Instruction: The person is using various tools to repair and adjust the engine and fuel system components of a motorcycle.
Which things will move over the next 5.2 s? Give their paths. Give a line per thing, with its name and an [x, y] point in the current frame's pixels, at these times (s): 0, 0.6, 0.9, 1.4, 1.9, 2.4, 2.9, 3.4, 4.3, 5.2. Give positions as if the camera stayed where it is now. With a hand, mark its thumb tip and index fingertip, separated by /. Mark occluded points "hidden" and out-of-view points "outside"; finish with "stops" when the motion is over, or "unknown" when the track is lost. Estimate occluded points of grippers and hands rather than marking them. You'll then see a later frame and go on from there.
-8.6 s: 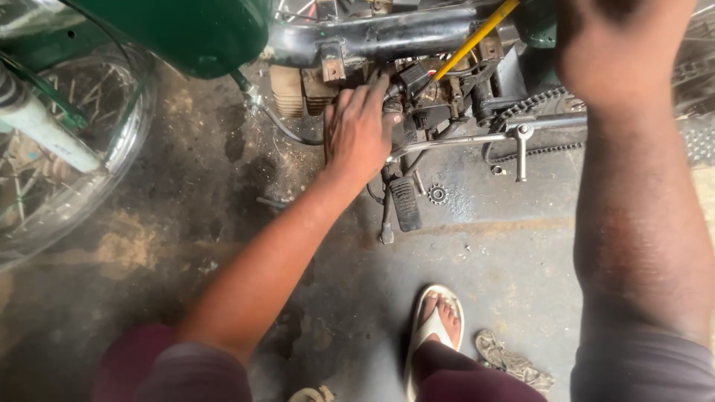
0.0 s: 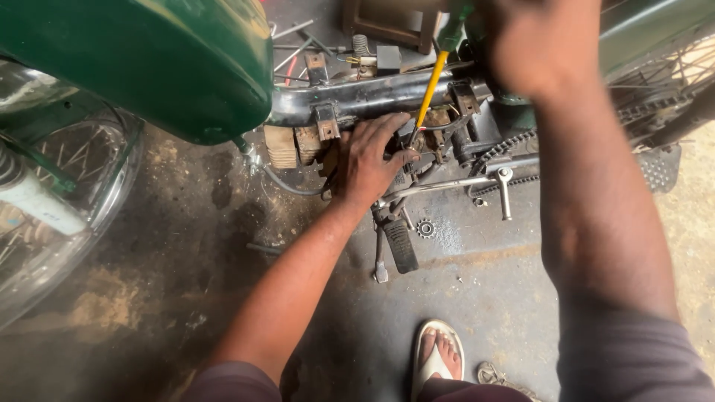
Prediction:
yellow screwdriver with green handle: [436, 76] [407, 93] [426, 87] [412, 100] [412, 110] [435, 115] [500, 256] [540, 344] [511, 318] [516, 320]
black ignition coil with cable: [402, 136] [392, 146] [396, 152] [400, 156] [401, 162] [407, 152] [401, 139] [442, 142] [420, 140] [410, 141]
left hand: [419, 158]/[403, 116] [411, 161]/[394, 123] [415, 167]/[399, 128] [420, 171]/[401, 136] [421, 173]/[402, 138] [421, 177]/[404, 141] [392, 229]/[377, 212] [326, 207]/[333, 212] [239, 155]/[232, 152] [217, 145]/[218, 143]
right hand: [484, 10]/[485, 11] outside/[419, 15] outside/[451, 5] outside/[455, 49] [457, 18]/[447, 87] [527, 19]/[480, 74] [584, 79]/[567, 84] [584, 291]/[573, 315] [505, 267]/[503, 288] [505, 270]/[506, 290]

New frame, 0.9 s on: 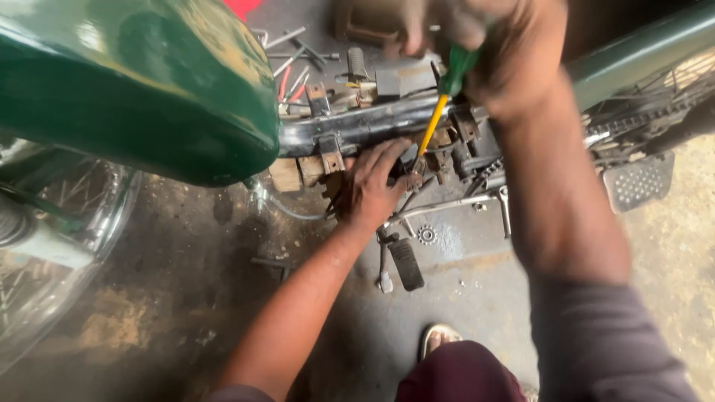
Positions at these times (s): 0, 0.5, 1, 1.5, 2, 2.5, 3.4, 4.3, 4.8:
yellow screwdriver with green handle: [440, 107] [430, 133] [430, 143] [451, 140] [514, 271] [552, 349] [522, 323] [526, 324] hidden
black ignition coil with cable: [403, 163] [407, 168] [409, 174] [415, 163] [408, 150] [447, 143] [426, 147] [416, 148] [417, 149]
left hand: [422, 178]/[405, 138] [428, 182]/[407, 146] [430, 184]/[409, 148] [430, 188]/[411, 152] [400, 242]/[384, 225] [329, 213]/[336, 217] [238, 169]/[229, 166] [213, 159]/[214, 156] [226, 161]/[222, 158]
right hand: outside/[468, 18] outside/[478, 75] [485, 50]/[468, 116] [558, 42]/[502, 97] [613, 98]/[593, 102] [598, 301]/[587, 324] [516, 274]/[514, 294] [515, 275]/[516, 295] [495, 273]/[494, 276]

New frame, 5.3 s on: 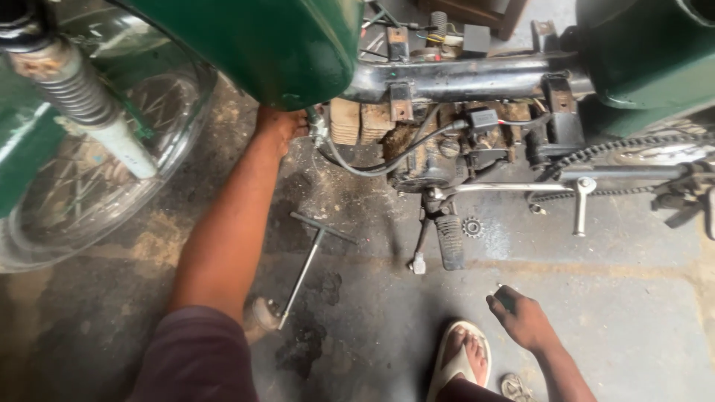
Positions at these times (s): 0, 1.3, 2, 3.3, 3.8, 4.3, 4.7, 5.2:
yellow screwdriver with green handle: hidden [543, 280] [543, 280] [543, 280] [543, 280] [543, 280] [539, 283] [394, 380]
dirty crumpled rag: [516, 389] [512, 368] [417, 364] [436, 346] [430, 342] [382, 357] stops
black ignition coil with cable: [481, 119] [463, 133] stops
left hand: [309, 103]/[306, 96] [355, 270]/[361, 277] [416, 305]/[429, 324] [305, 134]/[315, 139] [309, 135]/[316, 146] [297, 269]/[286, 268] [311, 293]/[311, 293] [364, 308]/[376, 316]
right hand: [490, 299]/[495, 297] [511, 356]/[525, 344] [427, 339]/[424, 310] [441, 333]/[440, 312] [437, 334]/[436, 309] [449, 304]/[454, 277] [540, 286]/[548, 274] [424, 394]/[408, 378]

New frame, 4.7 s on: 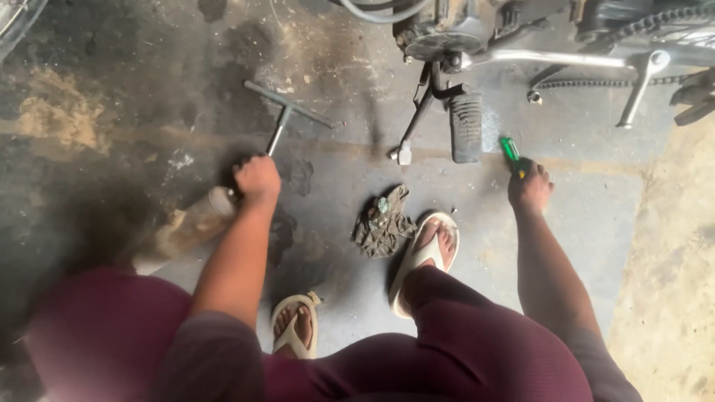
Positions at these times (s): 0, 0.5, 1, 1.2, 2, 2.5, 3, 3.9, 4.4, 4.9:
yellow screwdriver with green handle: [520, 170] [380, 259] [274, 136] [264, 132] [250, 139] [305, 127] [441, 90] [423, 94] [429, 95] [434, 103]
left hand: [269, 167]/[268, 168] [343, 183]/[353, 194] [283, 60]/outside [269, 54]/outside [276, 33]/outside outside outside outside outside outside
right hand: [515, 173]/[526, 161] [404, 272]/[390, 257] [299, 221]/[266, 214] [290, 216]/[254, 212] [353, 164]/[348, 147] [283, 220]/[286, 181] [420, 181]/[450, 146] [421, 176]/[421, 133] [402, 172]/[431, 133] [434, 177]/[426, 140]

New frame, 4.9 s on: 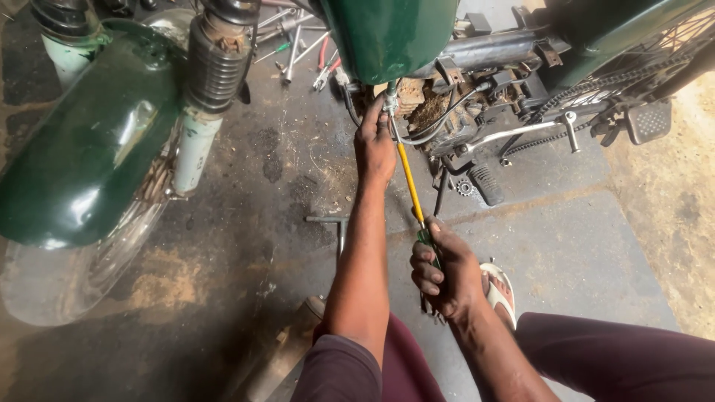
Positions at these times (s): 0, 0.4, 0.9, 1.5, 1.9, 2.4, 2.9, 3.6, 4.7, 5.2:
yellow screwdriver with green handle: [413, 195] [428, 208] [400, 300] [383, 299] stops
dirty crumpled rag: [431, 308] [431, 308] [431, 308] [305, 242] [229, 295] [238, 296] [241, 303] [260, 283] stops
red-handled pliers: [326, 63] [326, 63] [326, 63] [326, 63] [326, 63] [325, 67] [314, 208] [423, 265] [433, 187] [417, 192]
grey fuel hose: [420, 141] [420, 141] [420, 141] [420, 141] [420, 141] [420, 141] [420, 141] [413, 157] [415, 175] [393, 161]
left hand: [382, 116]/[385, 94] [357, 116]/[363, 103] [391, 119]/[393, 123] [363, 208]/[348, 197] [280, 280]/[249, 264] [287, 285]/[258, 270] [284, 273]/[250, 264] [390, 141]/[382, 135] [389, 150]/[395, 152] [384, 140]/[380, 135]
right hand: [434, 227]/[419, 213] [443, 241]/[433, 233] [403, 310]/[409, 300] [353, 209]/[348, 204] [300, 142]/[305, 130] [297, 104]/[300, 78] [317, 212]/[320, 210] [453, 283]/[432, 271] [471, 197]/[448, 185] [468, 204]/[443, 190]

